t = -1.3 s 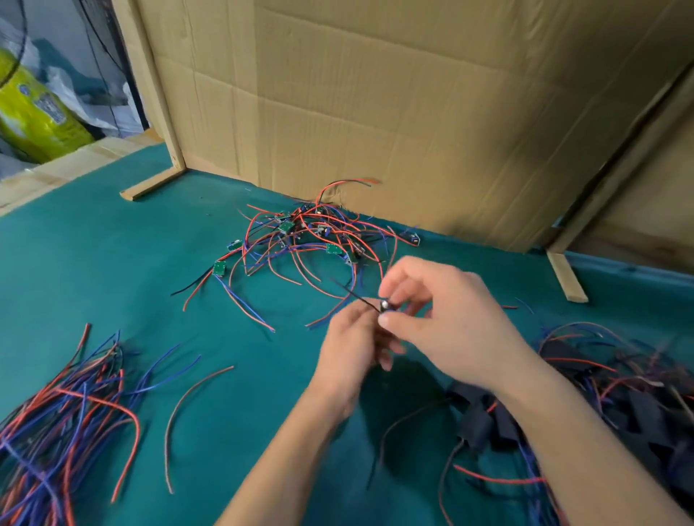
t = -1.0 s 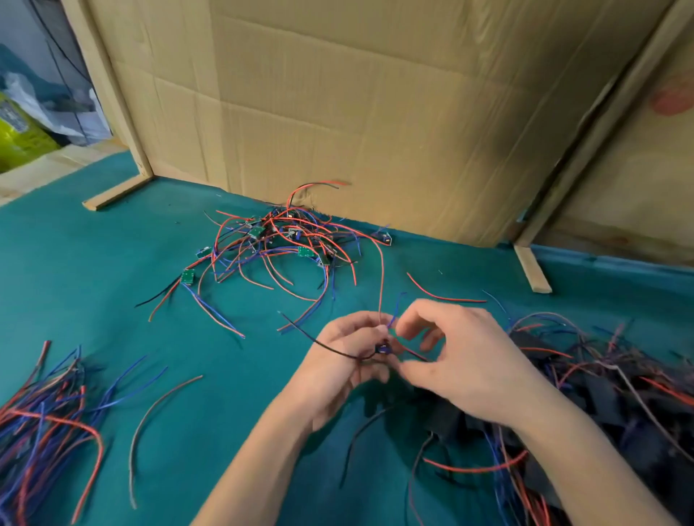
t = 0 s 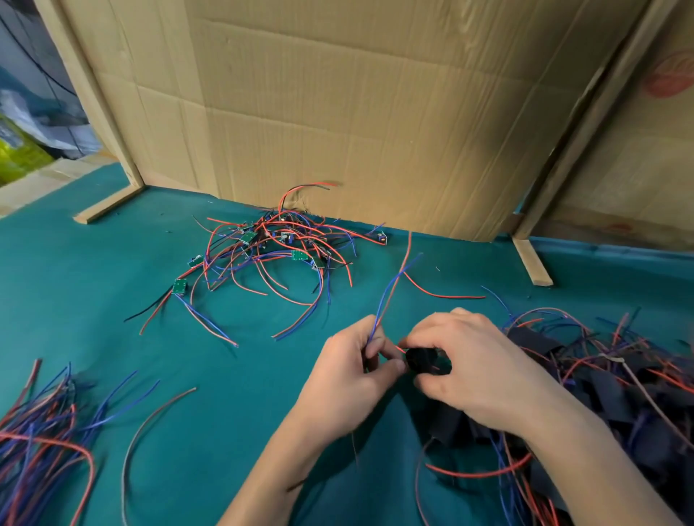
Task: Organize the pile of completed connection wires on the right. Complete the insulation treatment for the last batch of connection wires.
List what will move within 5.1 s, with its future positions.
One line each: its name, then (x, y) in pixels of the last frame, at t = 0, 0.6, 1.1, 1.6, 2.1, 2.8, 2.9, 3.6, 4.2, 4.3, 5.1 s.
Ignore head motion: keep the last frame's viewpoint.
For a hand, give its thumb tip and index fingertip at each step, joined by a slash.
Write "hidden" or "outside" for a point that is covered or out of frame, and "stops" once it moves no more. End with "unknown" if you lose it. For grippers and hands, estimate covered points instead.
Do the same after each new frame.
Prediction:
small circuit board with red, blue and black wires: (369, 359) (354, 352) (393, 364) (361, 393) (365, 394) (363, 409) (363, 409) (363, 392) (388, 342) (391, 335) (411, 335)
black heat-shrink sleeve: (426, 361) (531, 290) (475, 276) (432, 300) (444, 296) (420, 299) (418, 300) (397, 318) (383, 340) (384, 344) (404, 354)
left hand: (403, 367)/(367, 357) (392, 358)/(358, 351) (404, 341)/(422, 349) (388, 317)/(406, 333) (380, 318)/(398, 327) (394, 327)/(405, 341) (395, 327)/(409, 339) (375, 342)/(383, 311) (396, 345)/(415, 301) (402, 352)/(423, 322) (410, 368)/(430, 323)
right hand: (412, 372)/(401, 349) (501, 328)/(518, 303) (463, 257)/(475, 275) (442, 270)/(444, 299) (467, 270)/(458, 294) (436, 270)/(440, 297) (434, 270)/(441, 296) (374, 316)/(402, 320) (401, 306)/(393, 312) (416, 298)/(406, 302) (483, 269)/(485, 257)

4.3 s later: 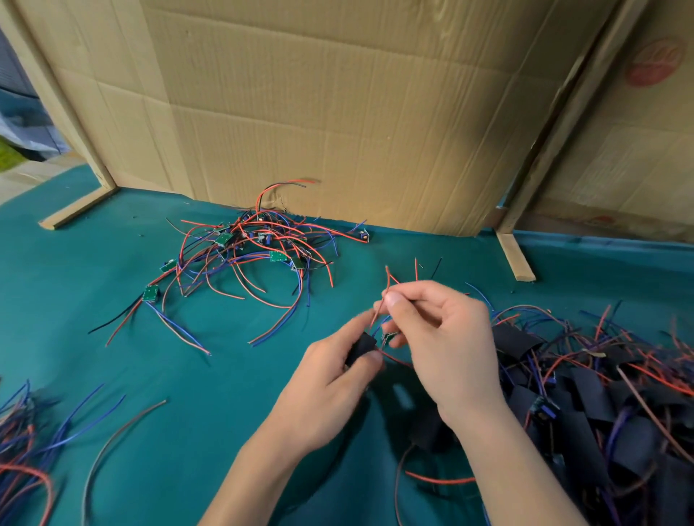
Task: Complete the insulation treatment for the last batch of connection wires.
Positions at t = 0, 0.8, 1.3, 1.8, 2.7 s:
small circuit board with red, blue and black wires: (369, 338) (389, 338) (373, 349) (397, 339) (382, 348)
black heat-shrink sleeve: (362, 348) (382, 358) (369, 358) (395, 340) (382, 352)
left hand: (380, 355)/(402, 324) (388, 373)/(409, 325) (389, 353)/(400, 353) (380, 353)/(387, 345) (381, 365)/(390, 342)
right hand: (395, 300)/(383, 304) (461, 267)/(462, 256) (369, 338)/(370, 319) (398, 312)/(400, 308) (386, 326)/(387, 332)

